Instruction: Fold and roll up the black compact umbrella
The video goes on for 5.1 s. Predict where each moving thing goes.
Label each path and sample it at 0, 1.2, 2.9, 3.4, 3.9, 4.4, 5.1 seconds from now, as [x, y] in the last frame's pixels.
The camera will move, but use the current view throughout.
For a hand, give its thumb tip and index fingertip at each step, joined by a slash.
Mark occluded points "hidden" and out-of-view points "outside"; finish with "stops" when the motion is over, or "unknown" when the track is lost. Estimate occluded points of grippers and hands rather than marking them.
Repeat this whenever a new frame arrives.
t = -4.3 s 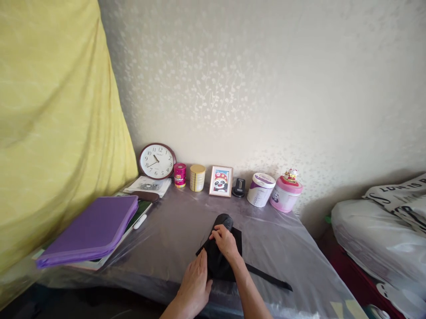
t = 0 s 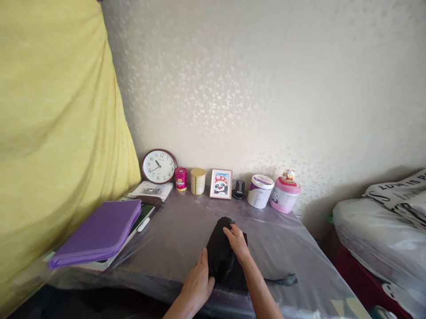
black compact umbrella: [224, 253] [219, 245] [221, 253] [218, 251] stops
left hand: [207, 279]/[205, 249] [208, 273]/[215, 249] [203, 283]/[208, 249] [201, 284]/[205, 251] [201, 281]/[200, 254] [211, 271]/[217, 253] [208, 272]/[213, 248]
right hand: [225, 227]/[225, 226] [213, 239]/[207, 238] [232, 237]/[233, 236] [213, 229]/[216, 224] [208, 235]/[205, 236] [205, 237]/[201, 240] [217, 222]/[212, 220]

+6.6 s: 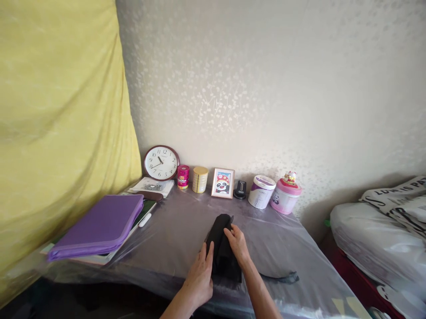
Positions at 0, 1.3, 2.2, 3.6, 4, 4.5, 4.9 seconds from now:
left hand: [203, 282]/[211, 243] [212, 271]/[214, 250] [210, 270]/[211, 245] [203, 275]/[208, 244] stops
right hand: [225, 228]/[225, 225] [210, 229]/[207, 236] [216, 219]/[212, 221] [237, 240]/[235, 238] [237, 242]/[235, 240] [243, 252]/[240, 250] [228, 248]/[224, 241]

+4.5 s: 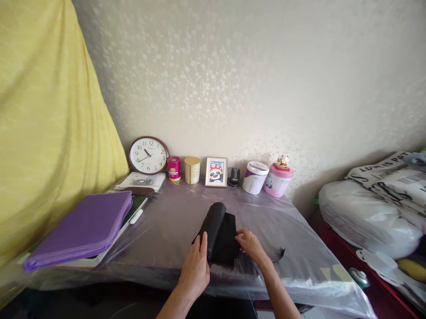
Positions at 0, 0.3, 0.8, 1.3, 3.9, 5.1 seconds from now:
black compact umbrella: [216, 233] [214, 232] [213, 232] [214, 232] [215, 241] [223, 243]
left hand: [200, 262]/[205, 233] [200, 262]/[205, 234] [199, 265]/[205, 234] [199, 270]/[207, 236] [221, 293]/[209, 268] [230, 290]/[222, 260]
right hand: [239, 237]/[237, 235] [225, 234]/[221, 228] [216, 221]/[214, 213] [219, 212]/[224, 206] [220, 226]/[228, 218] [229, 221]/[223, 224]

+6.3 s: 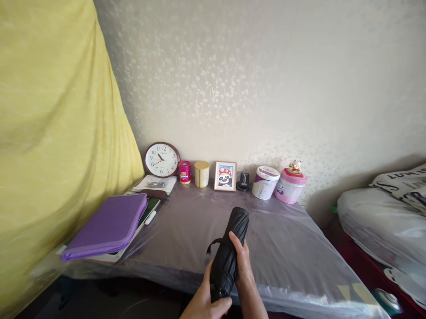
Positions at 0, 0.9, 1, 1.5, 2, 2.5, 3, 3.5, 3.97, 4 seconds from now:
black compact umbrella: [228, 253] [228, 253] [228, 251] [226, 245] [220, 242] [218, 242] [218, 243] [214, 247] stops
right hand: [232, 234]/[230, 232] [230, 236]/[228, 233] [226, 237]/[228, 233] [225, 234]/[226, 233] [221, 238]/[221, 229] [227, 244]/[225, 243] [215, 237]/[213, 236] [228, 227]/[226, 226] [215, 239]/[207, 232] [215, 239]/[207, 232]

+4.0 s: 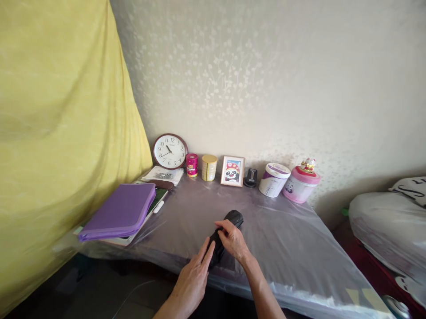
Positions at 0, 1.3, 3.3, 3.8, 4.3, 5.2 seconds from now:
black compact umbrella: [221, 239] [218, 234] hidden hidden [292, 251] [308, 258]
left hand: [200, 271]/[215, 242] [189, 259]/[201, 234] unknown
right hand: [222, 232]/[213, 225] [267, 248]/[263, 244] unknown

